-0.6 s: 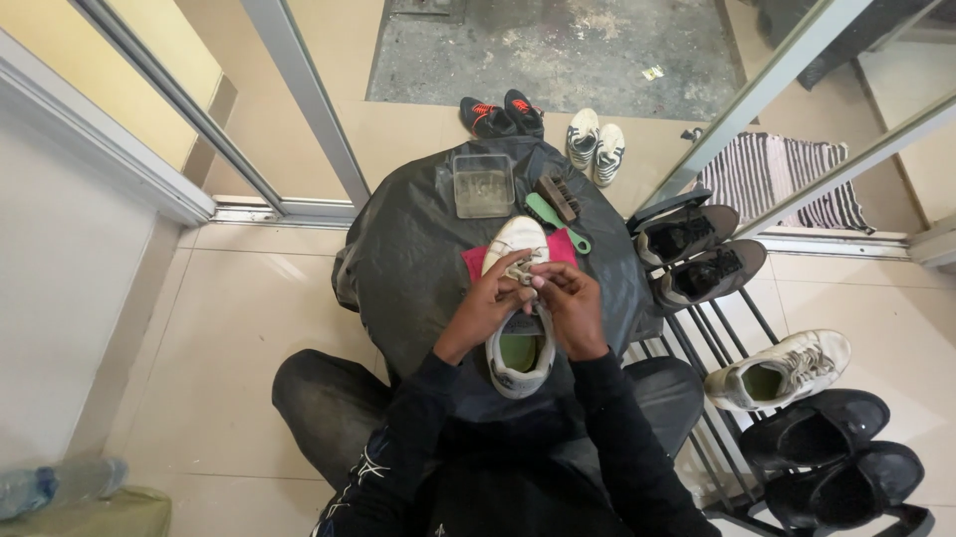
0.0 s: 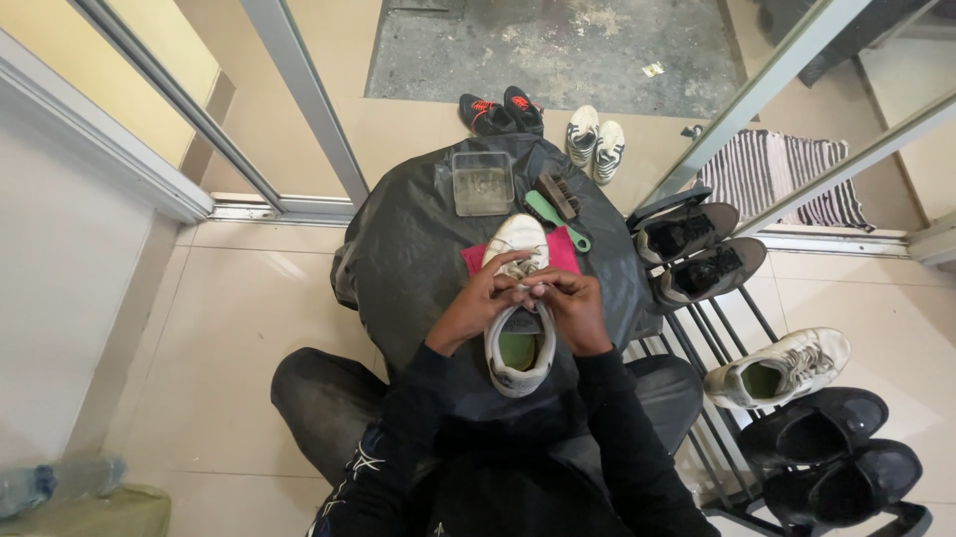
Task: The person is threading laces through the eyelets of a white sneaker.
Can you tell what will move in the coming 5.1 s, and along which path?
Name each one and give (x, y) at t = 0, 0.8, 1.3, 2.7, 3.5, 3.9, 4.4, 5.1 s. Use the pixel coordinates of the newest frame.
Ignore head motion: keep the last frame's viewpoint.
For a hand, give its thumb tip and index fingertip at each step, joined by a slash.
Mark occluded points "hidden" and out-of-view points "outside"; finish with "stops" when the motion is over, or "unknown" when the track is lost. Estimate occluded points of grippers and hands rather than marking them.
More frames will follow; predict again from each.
left hand: (530, 299)/(531, 251) (517, 289)/(529, 251) (517, 284)/(527, 264) (491, 273)/(497, 282) (527, 308)/(516, 298) (535, 325)/(519, 301) (515, 312)/(515, 303) (495, 299)/(504, 291)
right hand: (530, 288)/(526, 279) (536, 293)/(534, 294) (521, 305)/(521, 297) (554, 304)/(550, 305) (532, 326)/(528, 315) (563, 284)/(527, 280) (531, 283)/(536, 281) (554, 301)/(550, 294)

